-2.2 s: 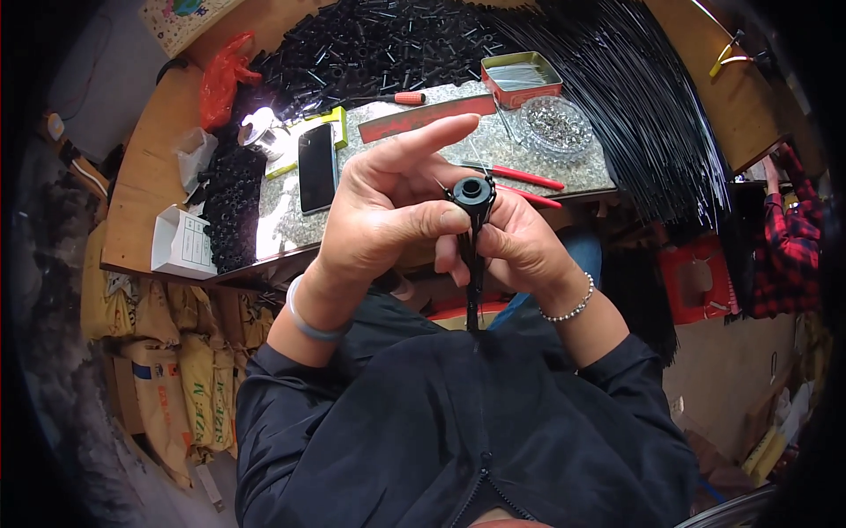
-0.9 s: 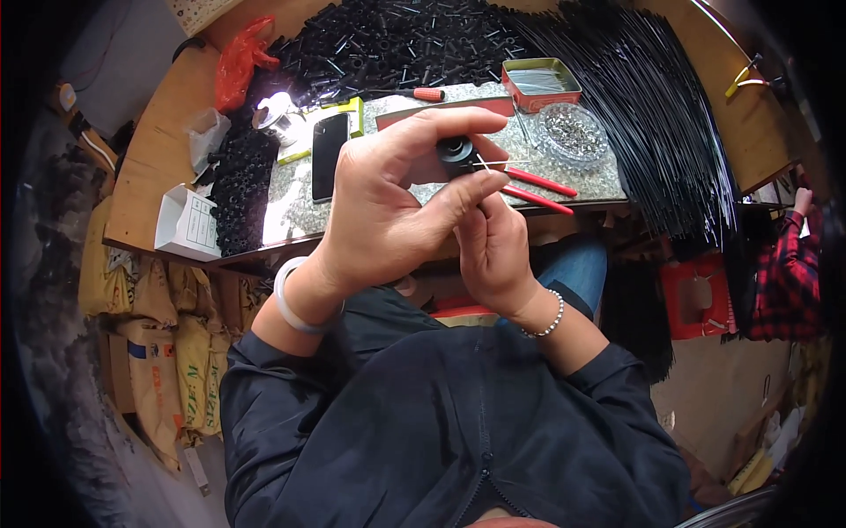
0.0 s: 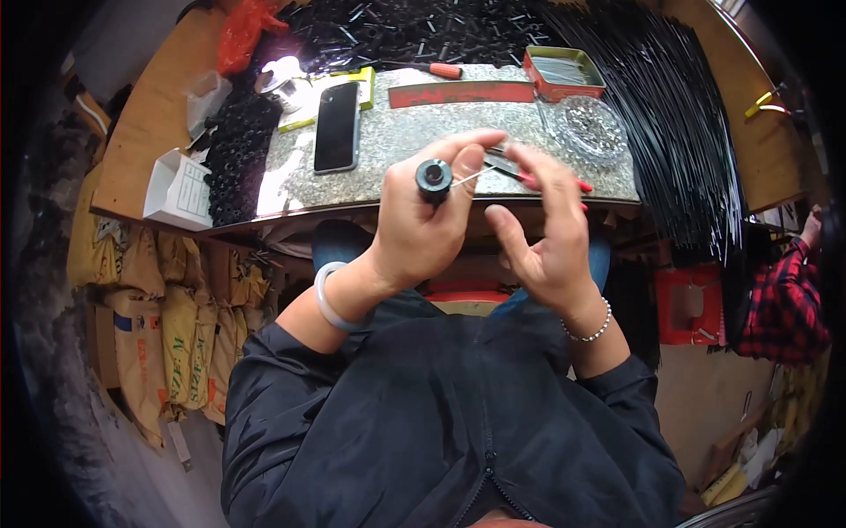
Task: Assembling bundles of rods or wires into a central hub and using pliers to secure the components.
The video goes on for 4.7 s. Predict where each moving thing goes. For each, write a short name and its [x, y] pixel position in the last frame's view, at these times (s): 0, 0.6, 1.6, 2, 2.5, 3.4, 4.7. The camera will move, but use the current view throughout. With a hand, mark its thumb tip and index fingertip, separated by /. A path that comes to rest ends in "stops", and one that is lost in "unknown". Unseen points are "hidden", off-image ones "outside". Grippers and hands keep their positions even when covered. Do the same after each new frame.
black rod bundle with round hub: [434, 182] [397, 166] [422, 153] [429, 176] [436, 187] [452, 184] [452, 183]
red-handled pliers: [526, 176] [506, 162] [531, 189] [518, 222] [520, 262] [520, 234] [579, 117]
left hand: [481, 153]/[493, 145] [430, 135]/[450, 121] [454, 131]/[469, 122] [463, 148]/[481, 135] [476, 163]/[493, 152] [481, 161]/[499, 151] [486, 156]/[503, 145]
right hand: [492, 210]/[516, 157] [536, 184]/[547, 175] [580, 235]/[596, 219] [552, 282]/[552, 241] [545, 330]/[525, 286] [529, 269]/[536, 284] [604, 131]/[610, 129]

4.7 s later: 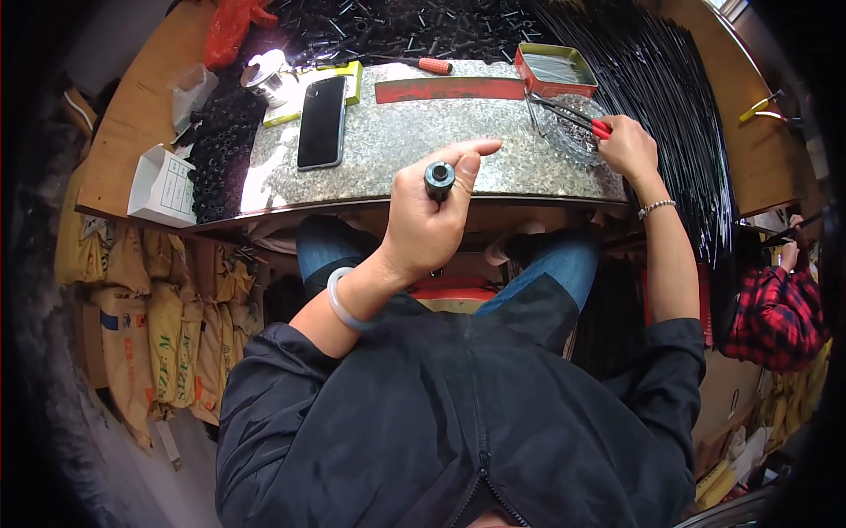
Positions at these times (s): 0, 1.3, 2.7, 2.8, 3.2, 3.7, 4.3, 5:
black rod bundle with round hub: [439, 182] [445, 219] [447, 191] [419, 175] [434, 169] [432, 151] [396, 163] [476, 116]
red-handled pliers: [571, 116] [514, 286] [500, 128] [516, 145] [527, 225] [521, 222] [524, 160] [539, 170]
left hand: [475, 155]/[493, 144] [500, 192]/[518, 192] [491, 178]/[497, 149] [474, 159]/[484, 136] [473, 143]/[492, 126] [470, 131]/[496, 129] [437, 86]/[464, 83] [459, 235]/[456, 220]
right hand: [596, 131]/[603, 130] [508, 202]/[522, 179] [497, 190]/[506, 159] [528, 225]/[522, 203] [560, 277]/[535, 239] [547, 258]/[553, 272] [557, 200]/[554, 176] [625, 482]/outside

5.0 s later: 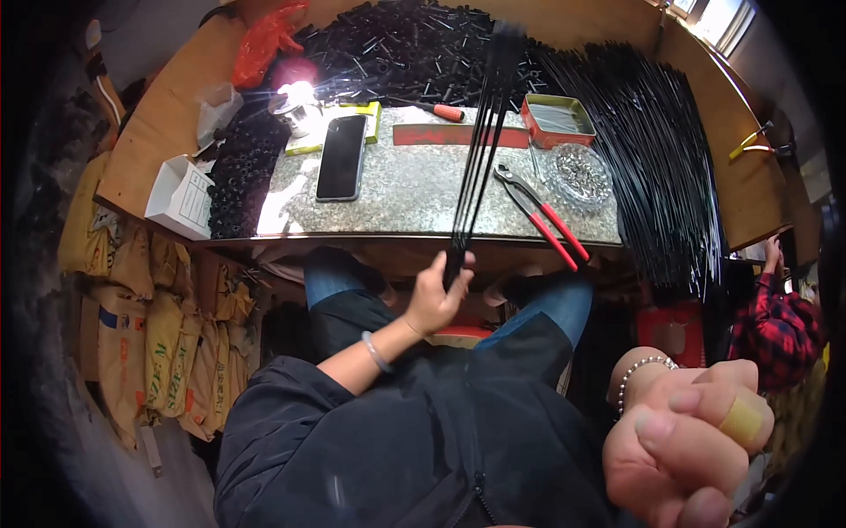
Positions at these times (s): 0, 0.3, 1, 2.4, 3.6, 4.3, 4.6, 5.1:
black rod bundle with round hub: [478, 165] [233, 206] [342, 373] hidden hidden hidden hidden hidden
bunch of thin black rods: hidden hidden hidden hidden [665, 123] [702, 83] [605, 48] [472, 98]
left hand: [461, 274]/[459, 261] [272, 262]/[248, 241] [344, 424]/[316, 406] [429, 291]/[431, 285] [432, 295]/[433, 290] [496, 258]/[504, 231] [626, 132]/[552, 33] [487, 112]/[517, 63]
right hand: [608, 458]/[678, 477] [539, 390]/[555, 357] [515, 301]/[510, 290] [662, 141]/[664, 140] [675, 135]/[675, 139] [735, 140]/[744, 151] [684, 131]/[699, 151] [587, 251]/[553, 250]

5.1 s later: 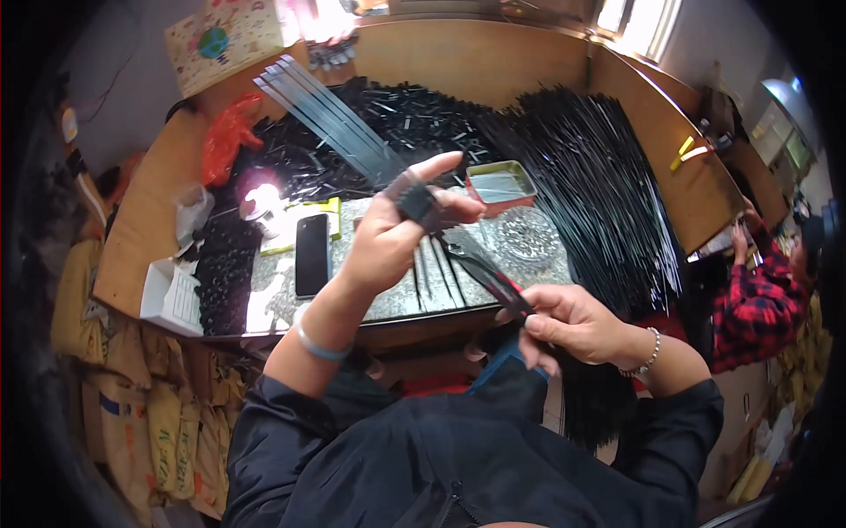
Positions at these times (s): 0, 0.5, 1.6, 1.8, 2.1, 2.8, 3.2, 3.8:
bunch of thin black rods: [416, 205] [389, 236] [389, 240] [392, 240] [406, 232] [415, 222] [409, 240] [434, 250]
single thin black rod: hidden hidden hidden [597, 158] [618, 122] [424, 196] [410, 204] hidden
left hand: [431, 214]/[452, 160] [401, 212]/[420, 182] [404, 218]/[421, 192] [410, 217]/[425, 191] [424, 214]/[441, 188] [423, 233]/[445, 191] [435, 245]/[450, 221] [398, 205]/[411, 178]
right hand: [530, 320]/[503, 322] [600, 183]/[607, 181] [592, 184]/[602, 184] [605, 171]/[611, 175] [636, 156]/[640, 161] [520, 299]/[506, 257] [516, 333]/[491, 340] [474, 335]/[466, 329]

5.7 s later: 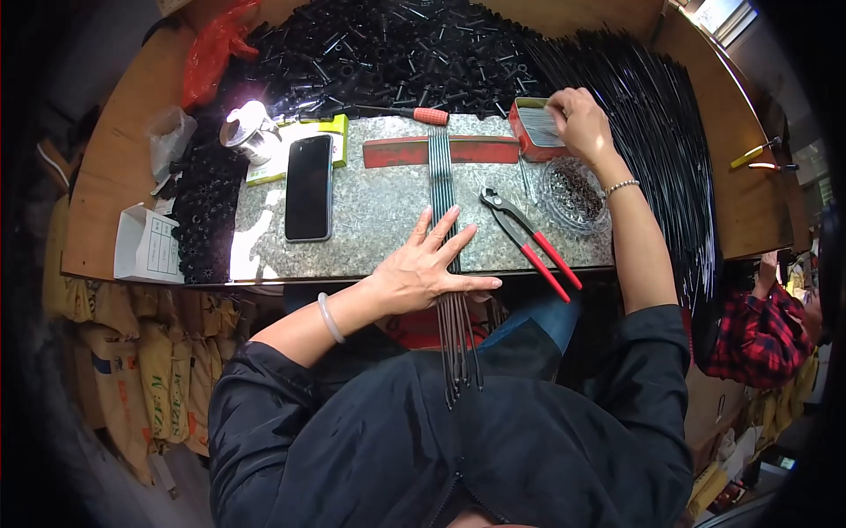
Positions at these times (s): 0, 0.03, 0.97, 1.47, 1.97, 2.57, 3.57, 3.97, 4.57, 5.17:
bunch of thin black rods: [446, 251] [445, 251] hidden hidden [446, 250] [446, 252] [447, 250] [447, 249] [433, 229] [438, 224]
short thin silver wire: [539, 108] [539, 108] [458, 136] [457, 135] [454, 135] [460, 137] [445, 132] hidden hidden hidden
right hand: [552, 109]/[553, 108] [544, 107]/[545, 105] [472, 134]/[474, 132] [471, 134]/[472, 131] [467, 132]/[465, 131] [475, 136]/[473, 134] [457, 133]/[455, 129] [496, 101]/[499, 93] [524, 115]/[523, 115] [498, 109]/[500, 108]

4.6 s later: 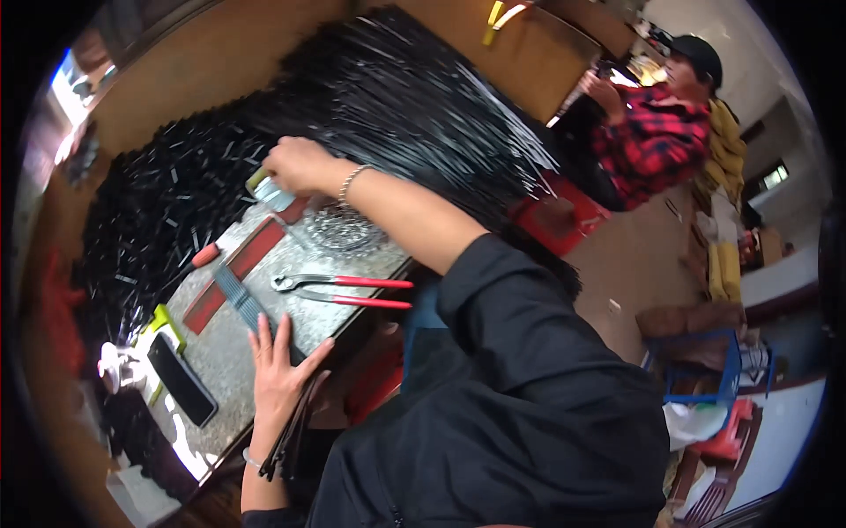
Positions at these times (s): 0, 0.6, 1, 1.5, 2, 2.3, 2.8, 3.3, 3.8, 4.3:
bunch of thin black rods: [271, 337] [272, 329] [287, 339] [291, 341] [289, 339] [289, 339] [290, 339] [267, 325] [269, 329] [274, 325]
right hand: [280, 176]/[280, 175] [245, 200]/[246, 197] [238, 232]/[244, 224] [243, 232]/[250, 228] [237, 235]/[242, 230] [236, 240]/[241, 235] [233, 244]/[233, 241] [291, 175]/[288, 172] [293, 163]/[290, 162] [361, 299]/[354, 294]

